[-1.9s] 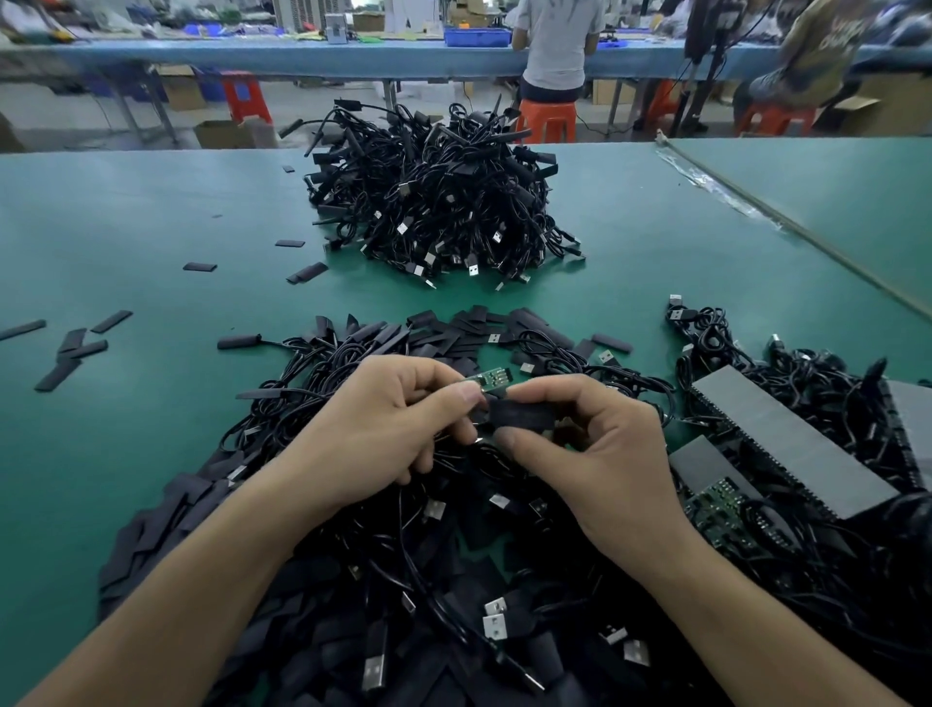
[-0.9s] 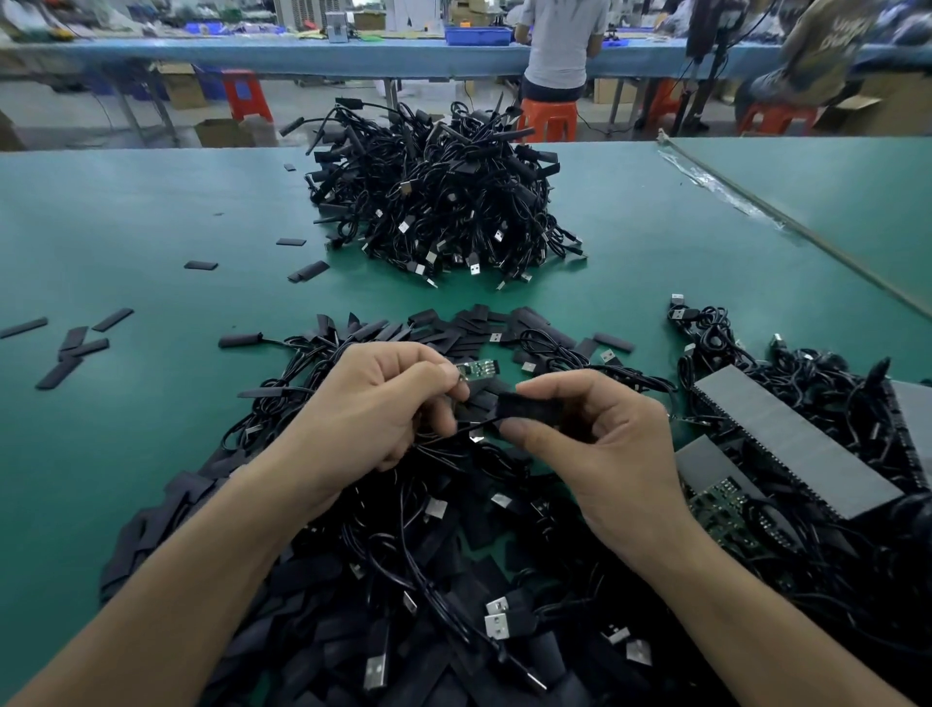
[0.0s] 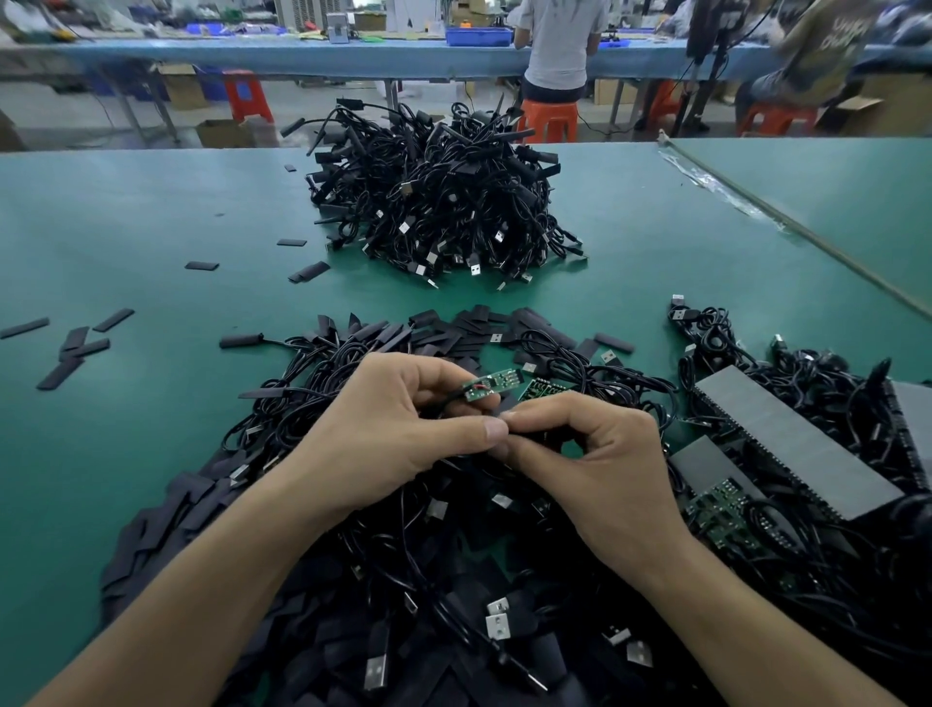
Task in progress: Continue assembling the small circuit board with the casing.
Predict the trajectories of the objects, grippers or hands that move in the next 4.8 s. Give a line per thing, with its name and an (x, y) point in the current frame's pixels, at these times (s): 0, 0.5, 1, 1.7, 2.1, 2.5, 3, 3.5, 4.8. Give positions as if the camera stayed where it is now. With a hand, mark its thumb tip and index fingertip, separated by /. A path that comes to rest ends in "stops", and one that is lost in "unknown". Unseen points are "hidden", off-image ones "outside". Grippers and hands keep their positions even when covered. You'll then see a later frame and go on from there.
flat black sleeve casing: (502, 424) (498, 419) (509, 410) (510, 415) (513, 414) (510, 416) (517, 403) (510, 408) (505, 414)
left hand: (503, 435)/(502, 413) (511, 432)/(506, 410) (482, 403)/(491, 399) (511, 443)/(500, 415) (510, 439)/(501, 411) (503, 441)/(498, 419) (522, 442)/(497, 431) (510, 430)/(491, 440) (512, 437)/(497, 434)
right hand: (490, 439)/(495, 422) (497, 435)/(505, 419) (495, 435)/(510, 383) (502, 439)/(505, 399) (500, 437)/(506, 405) (500, 439)/(503, 409) (512, 425)/(522, 398) (495, 436)/(512, 402) (499, 429)/(511, 406)

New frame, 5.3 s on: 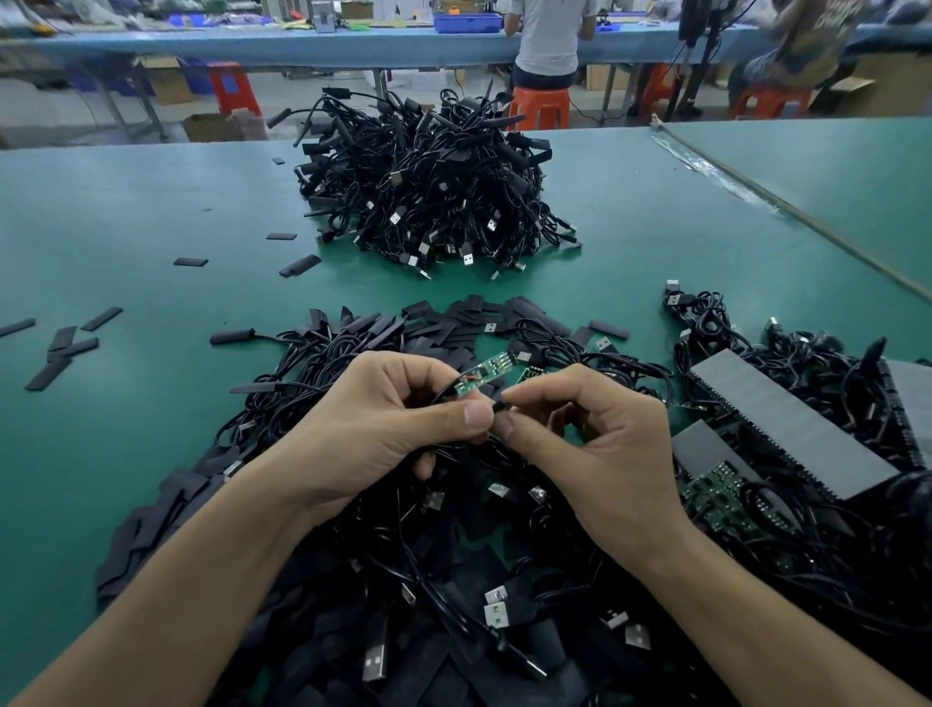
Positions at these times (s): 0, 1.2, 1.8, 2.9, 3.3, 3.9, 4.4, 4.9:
small green circuit board with black USB cable: (484, 373) (445, 325) (469, 353) (477, 373) (475, 380) (466, 399) (475, 404) (478, 410)
flat black sleeve casing: hidden (489, 428) (507, 411) (544, 392) (541, 394) (517, 413) (521, 406) (518, 414)
left hand: (503, 421)/(488, 423) (437, 333)/(461, 358) (477, 406)/(479, 385) (443, 366)/(470, 368) (442, 368)/(468, 373) (443, 376)/(471, 386) (469, 393)/(490, 387) (474, 411)/(476, 391)
right hand: (492, 419)/(504, 394) (479, 447)/(490, 447) (485, 432)/(486, 386) (509, 404)/(522, 367) (507, 403)/(513, 373) (488, 430)/(491, 397) (492, 422)/(498, 387) (487, 429)/(490, 386)

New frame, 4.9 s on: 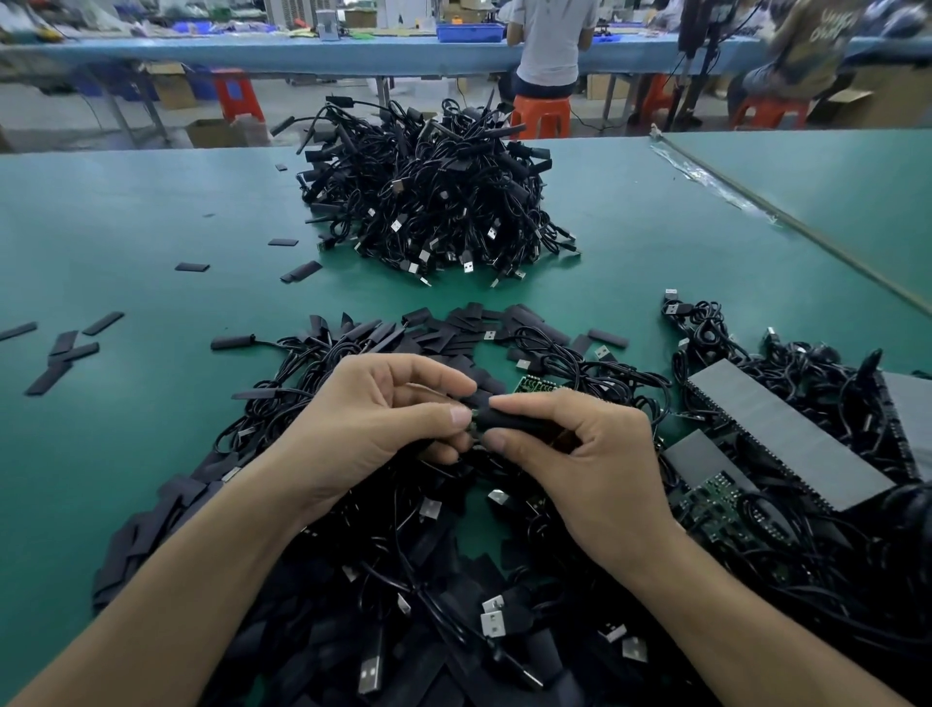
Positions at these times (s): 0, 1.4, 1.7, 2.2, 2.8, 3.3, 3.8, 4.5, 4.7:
small green circuit board with black USB cable: (475, 418) (499, 390) (420, 350) hidden hidden hidden hidden hidden hidden
flat black sleeve casing: (515, 423) (525, 377) (440, 333) hidden hidden hidden hidden hidden hidden
strip of joined green circuit boards with cables: (540, 385) hidden (554, 399) (538, 390) (530, 409) (519, 420) (516, 422) (515, 435) (512, 431)
left hand: (471, 419)/(474, 400) (495, 419)/(478, 400) (431, 365)/(422, 360) (511, 396)/(512, 376) (536, 437)/(498, 423) (511, 453)/(491, 440) (512, 457)/(487, 445) (504, 444)/(483, 421) (528, 458)/(491, 426)
right hand: (484, 437)/(488, 394) (551, 371)/(554, 351) (538, 412)/(541, 366) (508, 394)/(505, 393) (506, 416)/(510, 415) (498, 431)/(497, 436) (502, 436)/(493, 437) (496, 409)/(503, 414) (499, 407)/(502, 428)

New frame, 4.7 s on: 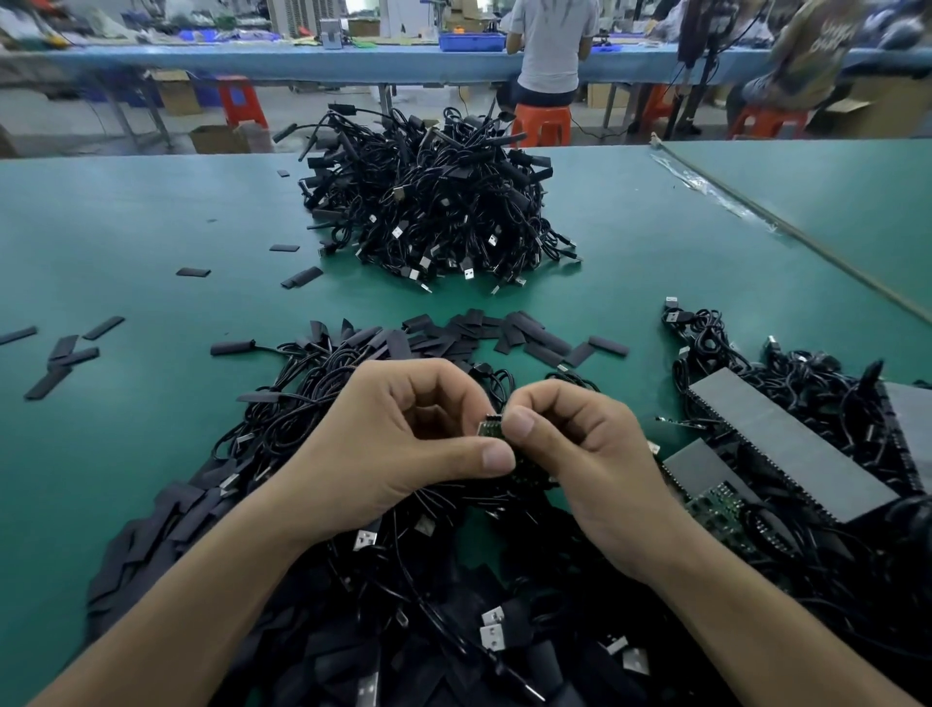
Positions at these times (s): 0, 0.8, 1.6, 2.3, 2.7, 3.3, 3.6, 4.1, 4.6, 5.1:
strip of joined green circuit boards with cables: (513, 440) (525, 468) (538, 479) (547, 435) stops
small green circuit board with black USB cable: hidden (495, 428) (459, 412) (436, 402) (444, 391) (416, 377) (442, 402) (412, 397) (431, 392) (424, 370)
flat black sleeve casing: hidden hidden hidden hidden (484, 459) (490, 453) (510, 429) hidden hidden hidden
left hand: (529, 469)/(491, 435) (527, 461)/(499, 440) (418, 318)/(451, 309) (432, 400)/(457, 400) (431, 378)/(464, 381) (433, 375)/(453, 358) (481, 407)/(488, 394) (461, 403)/(451, 394) (451, 391)/(458, 382) (429, 364)/(441, 356)
right hand: (500, 416)/(502, 438) (502, 397)/(495, 433) (481, 438)/(474, 409) (465, 596)/(413, 557) (468, 467)/(468, 458) (466, 461)/(492, 453) (482, 436)/(474, 404) (438, 564)/(408, 520) (480, 443)/(467, 431) (441, 499)/(438, 471)

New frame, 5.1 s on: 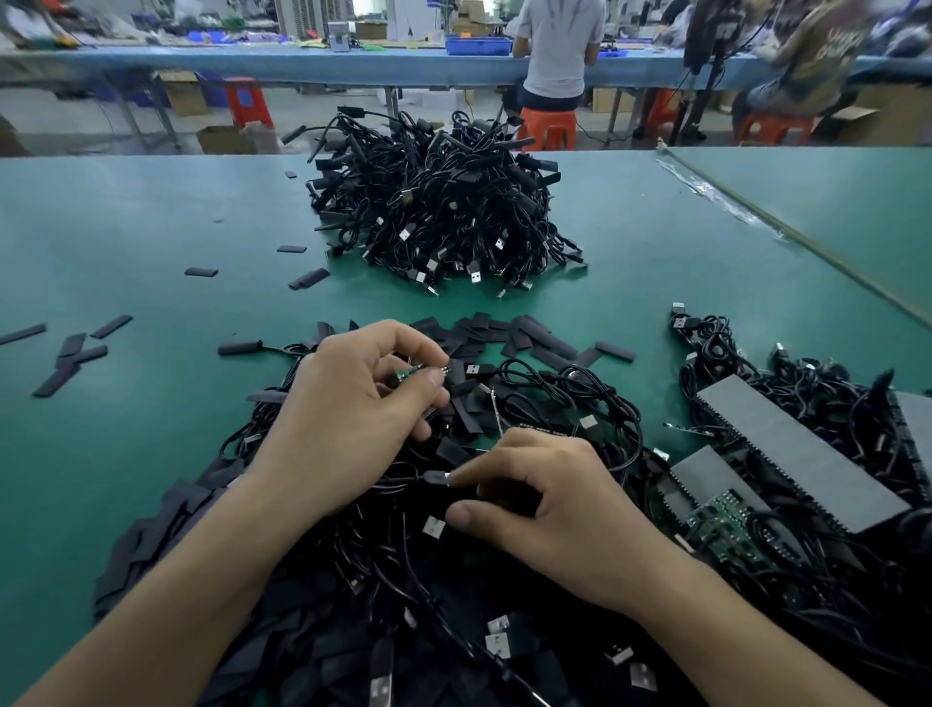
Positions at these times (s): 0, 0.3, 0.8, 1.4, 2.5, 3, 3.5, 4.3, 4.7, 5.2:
strip of joined green circuit boards with cables: (561, 441) (561, 441) (590, 432) (557, 401) hidden hidden hidden hidden hidden hidden
small green circuit board with black USB cable: (434, 373) (438, 375) (445, 377) (453, 379) (451, 398) (478, 406) (473, 405) (466, 419) (470, 425) (453, 415)
flat black sleeve casing: hidden hidden hidden (503, 425) (511, 423) (532, 418) (527, 419) (506, 430) stops
left hand: (438, 368)/(451, 360) (406, 362)/(459, 359) (409, 360)/(458, 365) (435, 382)/(457, 350) (438, 384)/(484, 389) (469, 401)/(478, 394) (464, 396)/(472, 400) (468, 411)/(454, 389) (480, 428)/(470, 414) (450, 426)/(437, 406)
right hand: (450, 503)/(445, 474) (468, 474)/(453, 401) (471, 464)/(454, 422) (502, 431)/(535, 458) (495, 430)/(498, 404) (512, 415)/(505, 409) (506, 422)/(504, 406) (492, 445)/(495, 409) (486, 452)/(488, 408) (489, 440)/(496, 405)

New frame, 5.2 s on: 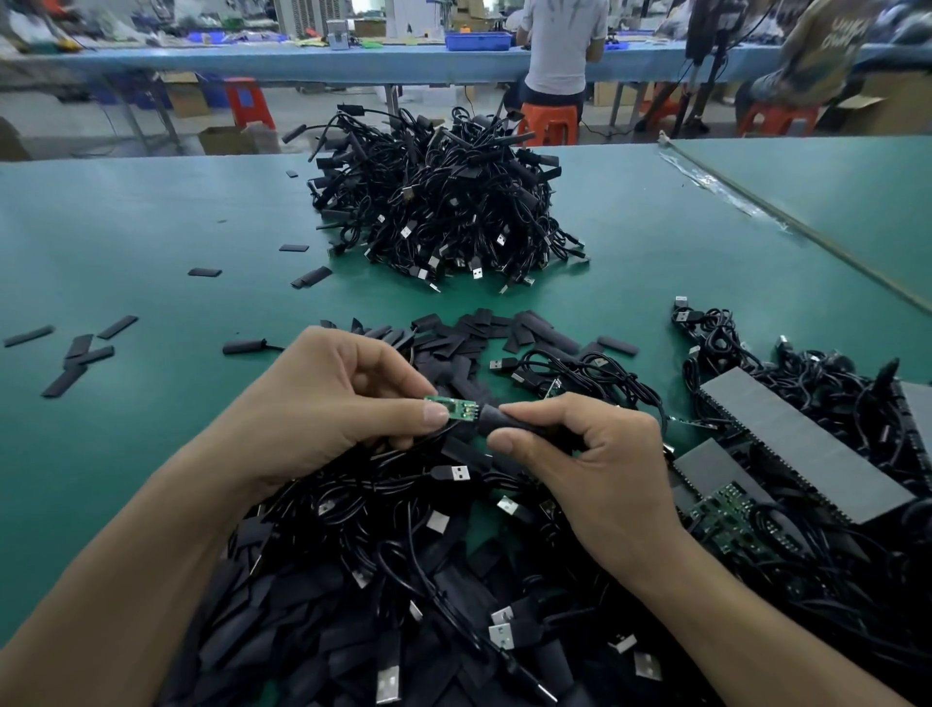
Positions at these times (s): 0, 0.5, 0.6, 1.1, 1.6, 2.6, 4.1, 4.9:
strip of joined green circuit boards with cables: hidden hidden hidden hidden hidden hidden (584, 422) (537, 398)
small green circuit board with black USB cable: (456, 410) (464, 404) (465, 407) (474, 408) (471, 415) (467, 425) (386, 350) hidden
flat black sleeve casing: (511, 423) (518, 416) (516, 418) (517, 417) (511, 423) (512, 435) (404, 336) hidden
left hand: (453, 420)/(439, 401) (447, 408)/(448, 397) (450, 409)/(453, 398) (466, 404)/(474, 392) (459, 426)/(477, 392) (466, 431)/(474, 399) (396, 355)/(384, 366) (516, 423)/(504, 400)
right hand: (492, 434)/(498, 399) (498, 433)/(505, 394) (498, 437)/(505, 399) (495, 431)/(502, 396) (495, 431)/(498, 401) (491, 441)/(492, 406) (559, 397)/(573, 340) (510, 403)/(518, 396)

